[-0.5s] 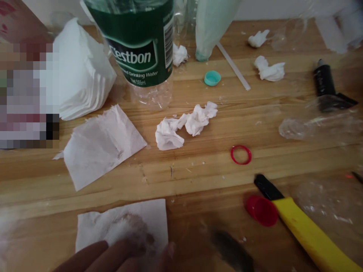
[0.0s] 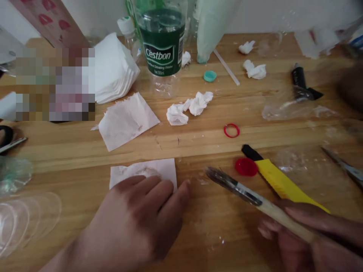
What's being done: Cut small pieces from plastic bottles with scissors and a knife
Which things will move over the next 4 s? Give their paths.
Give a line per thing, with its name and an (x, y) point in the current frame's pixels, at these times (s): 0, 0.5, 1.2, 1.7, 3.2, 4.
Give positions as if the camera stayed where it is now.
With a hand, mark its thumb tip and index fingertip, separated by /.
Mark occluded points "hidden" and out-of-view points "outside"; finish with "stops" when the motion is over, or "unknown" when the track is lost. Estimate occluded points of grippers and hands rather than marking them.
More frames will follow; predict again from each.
wooden-handled paintbrush: hidden hidden (312, 235) (319, 246) (324, 232) (294, 197)
left hand: (177, 200)/(188, 190) (181, 199)/(190, 189) (186, 202)/(192, 192) unknown

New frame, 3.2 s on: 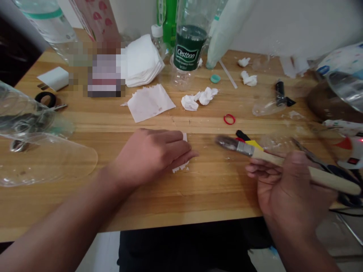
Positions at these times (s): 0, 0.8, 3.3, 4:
wooden-handled paintbrush: (281, 162) (270, 157) (290, 192) (258, 166)
left hand: (195, 153)/(180, 155) (243, 181)/(221, 146) (189, 129)/(248, 127) (177, 127)/(209, 127)
right hand: (289, 150)/(268, 156) (263, 140)/(250, 140) (304, 177)/(294, 162) (271, 162)/(269, 152)

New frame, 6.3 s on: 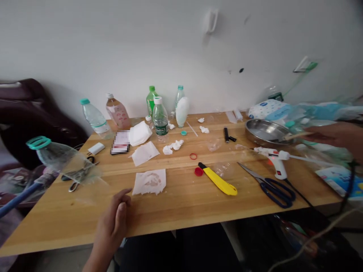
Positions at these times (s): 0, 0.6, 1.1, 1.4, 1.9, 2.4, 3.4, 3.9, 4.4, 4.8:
dry white tissue sheet: (145, 153) (147, 153) (153, 170) (185, 234) (200, 249) (214, 224) outside outside outside (199, 269)
left hand: (123, 201)/(129, 192) (140, 157)/(140, 151) (150, 180)/(145, 166) (174, 255)/(169, 236) (180, 254)/(175, 227) (149, 239)/(175, 255) outside/(186, 260) outside/(196, 271) outside outside/(200, 267)

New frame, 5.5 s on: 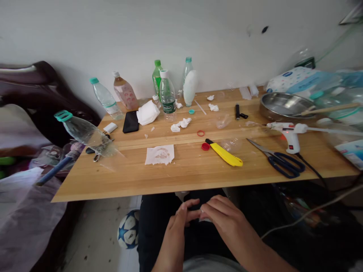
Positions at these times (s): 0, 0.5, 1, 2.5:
dry white tissue sheet: (205, 217) (214, 228) (206, 226) (191, 144)
red bottle cap: (205, 147) (205, 147) (205, 147) (245, 131)
left hand: (185, 202)/(204, 211) (178, 215)/(183, 199) (187, 216)/(184, 216) (184, 133)/(184, 134)
right hand: (207, 214)/(203, 223) (216, 216)/(211, 199) (209, 211)/(204, 192) (244, 123)/(241, 120)

